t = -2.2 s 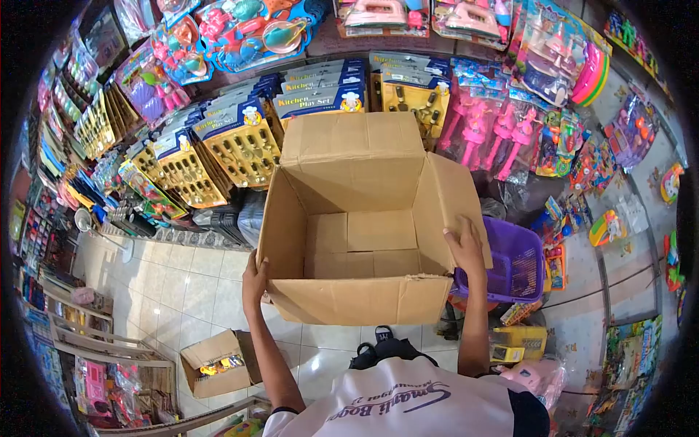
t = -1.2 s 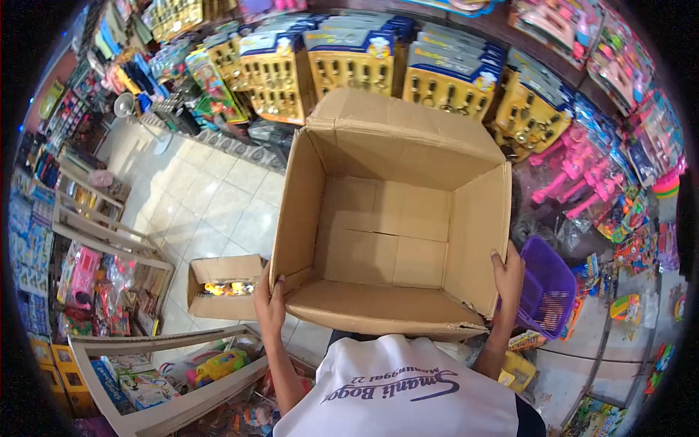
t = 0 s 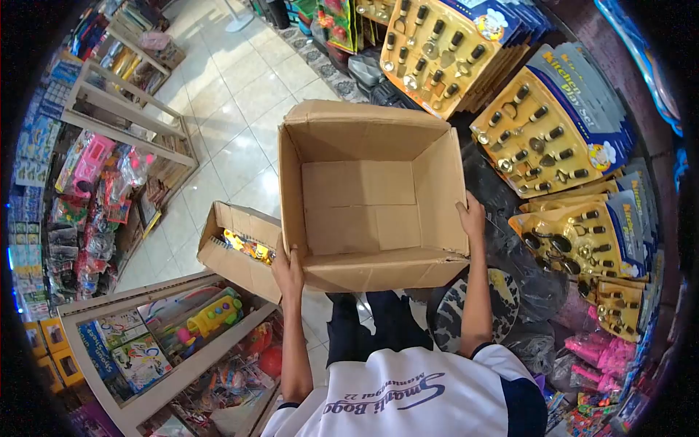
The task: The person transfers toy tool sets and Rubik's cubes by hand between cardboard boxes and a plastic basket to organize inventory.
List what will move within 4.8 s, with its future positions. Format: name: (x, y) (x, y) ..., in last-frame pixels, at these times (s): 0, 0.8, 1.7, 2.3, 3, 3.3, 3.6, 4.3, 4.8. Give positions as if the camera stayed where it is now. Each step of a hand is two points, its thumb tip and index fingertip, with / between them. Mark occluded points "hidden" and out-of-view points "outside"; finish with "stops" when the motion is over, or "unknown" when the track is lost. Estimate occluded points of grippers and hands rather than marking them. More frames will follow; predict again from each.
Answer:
large empty cardboard box: (371, 199) (358, 188) (364, 190) stops
left hand: (293, 248)/(282, 236) (309, 235)/(301, 227) (328, 244)/(318, 241) (304, 344)/(307, 345) (245, 295)/(250, 295) (239, 279)/(247, 286) (237, 277)/(245, 284) (230, 267)/(232, 268) (217, 261)/(207, 264)
right hand: (459, 201)/(462, 191) (419, 176)/(421, 166) (412, 223)/(419, 212) (383, 253)/(384, 252) (269, 231)/(275, 228) (263, 224)/(272, 218) (258, 226)/(268, 221) (249, 220)/(255, 213) (252, 226)/(265, 219)

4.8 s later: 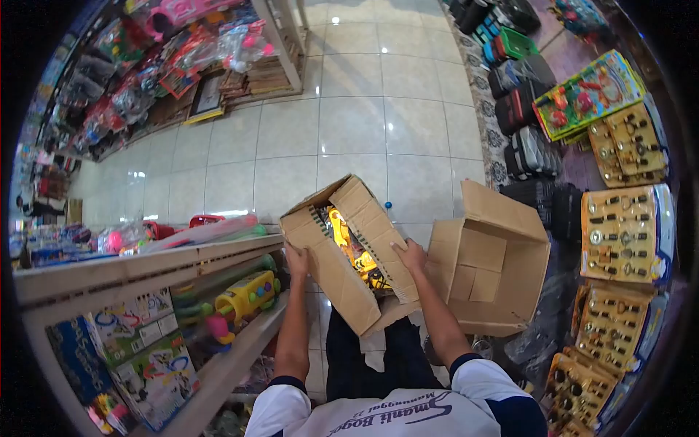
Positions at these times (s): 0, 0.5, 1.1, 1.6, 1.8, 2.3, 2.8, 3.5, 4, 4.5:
cardboard box of toy tool sets: (352, 251) (357, 254) (358, 261) (389, 309) (454, 367) outside outside outside outside outside
left hand: (306, 247)/(286, 238) (306, 214)/(297, 207) (296, 212)/(295, 213) (258, 235)/(250, 237) (308, 284)/(285, 280) (561, 420)/(552, 416) (564, 427)/(563, 418) (562, 427)/(577, 416) outside outside
right hand: (392, 244)/(405, 244) (407, 286)/(419, 281) (403, 313)/(407, 321) (466, 376)/(470, 380) (506, 424)/(504, 428) outside outside outside outside outside

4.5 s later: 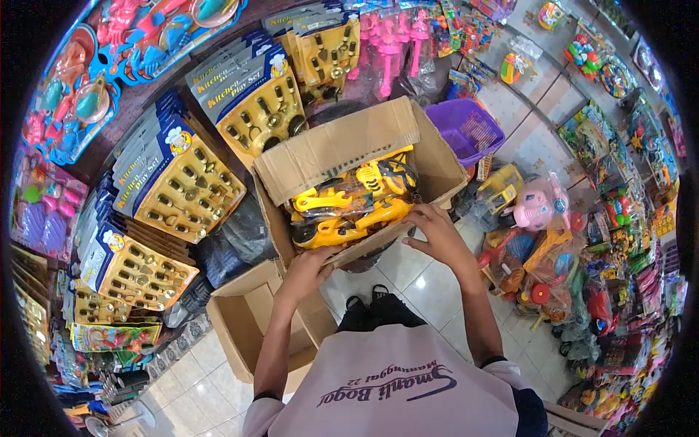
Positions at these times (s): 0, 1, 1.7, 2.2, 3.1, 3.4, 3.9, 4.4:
bagged yellow toy tool set: (347, 191) (347, 191) (347, 191) (345, 185) (343, 141) (330, 151) (282, 175) (282, 167)
left hand: (335, 269)/(339, 247) (307, 144)/(297, 124) (307, 151)/(298, 132) (312, 154)/(307, 131) (243, 155)/(280, 142) (296, 163)/(295, 153) (272, 153)/(275, 133) (268, 146)/(271, 129)
right hand: (407, 240)/(409, 221) (378, 168)/(363, 141) (354, 127)/(350, 109) (338, 181)/(328, 156) (383, 119)/(388, 107) (375, 133)/(382, 126) (361, 188)/(363, 182) (358, 195)/(352, 185)

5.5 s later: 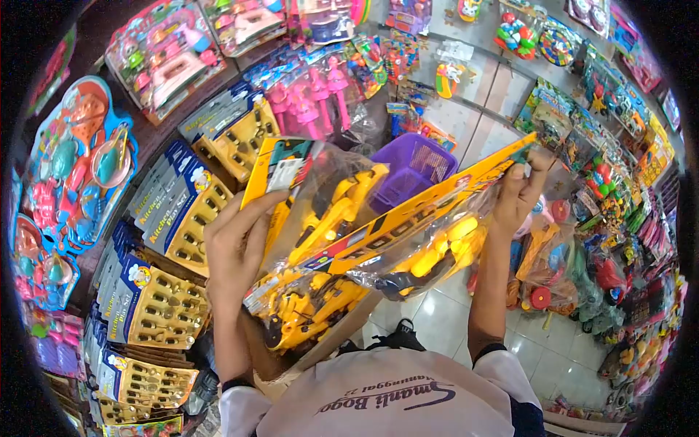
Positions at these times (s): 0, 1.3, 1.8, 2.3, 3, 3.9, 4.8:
bagged yellow toy tool set: (311, 202) (421, 102) (405, 103) (392, 105) (390, 121) (416, 145) (407, 193)
bagged yellow toy tool set: (413, 232) (439, 133) (440, 131) (418, 162) (414, 182) hidden (411, 172)
left hand: (263, 212)/(278, 191) (422, 91)/(422, 100) (399, 94)/(397, 102) (382, 95)/(382, 103) (388, 120)/(392, 118) (405, 136)/(402, 126) (405, 199)/(392, 186)
right hand: (517, 165)/(518, 152) (458, 129)/(454, 131) (450, 114)/(448, 117) (421, 147)/(421, 144) (414, 173)/(418, 170) (419, 139)/(418, 141) (400, 177)/(404, 180)

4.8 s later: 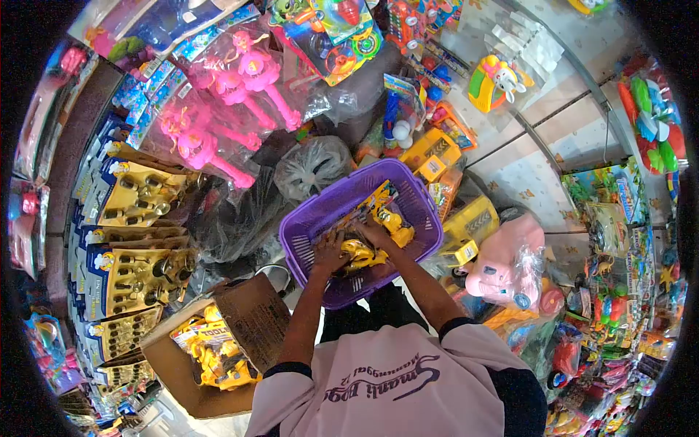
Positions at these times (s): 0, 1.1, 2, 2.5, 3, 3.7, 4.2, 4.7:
bagged yellow toy tool set: (358, 246) (355, 237) (348, 260) stops
bagged yellow toy tool set: (213, 345) (213, 345) (213, 345) (213, 345) (213, 345) (223, 348) (191, 386) (157, 405)
left hand: (352, 256)/(342, 229) (357, 240)/(343, 228) (349, 345)/(349, 338) (297, 372)/(299, 370) outside (205, 340)/(195, 327) (171, 380)/(173, 377) (151, 402)/(152, 389)
right hand: (355, 222)/(366, 214) (377, 213)/(380, 199) (386, 310)/(385, 312) (334, 336)/(335, 334) (293, 422)/(304, 414) (229, 341)/(223, 321) (196, 374)/(194, 367) (150, 416)/(147, 409)

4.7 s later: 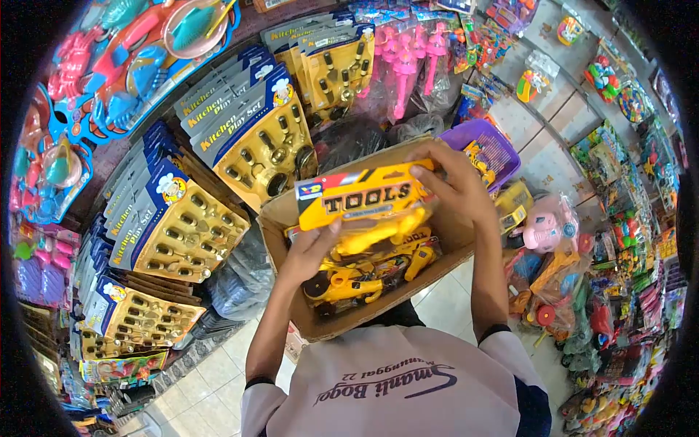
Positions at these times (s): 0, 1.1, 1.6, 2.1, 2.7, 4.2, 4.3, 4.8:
bagged yellow toy tool set: (369, 213) (234, 200) (258, 154) (368, 117) (585, 225) (502, 118) (495, 122) (480, 137)
bagged yellow toy tool set: (377, 257) (359, 233) (413, 230) (514, 223) (585, 245) (540, 132) (538, 128) (528, 129)
left hand: (339, 223)/(345, 207) (191, 206)/(198, 192) (182, 187)/(197, 163) (290, 141)/(303, 115) (555, 206)/(555, 194) (494, 119)/(492, 117) (488, 124)/(486, 125) (473, 152)/(479, 144)
right hand: (417, 170)/(413, 160) (359, 227)/(350, 216) (457, 239)/(460, 227) (586, 246)/(591, 238) (632, 240)/(633, 237) (566, 124)/(563, 124) (561, 122)/(559, 121) (548, 119)/(546, 119)

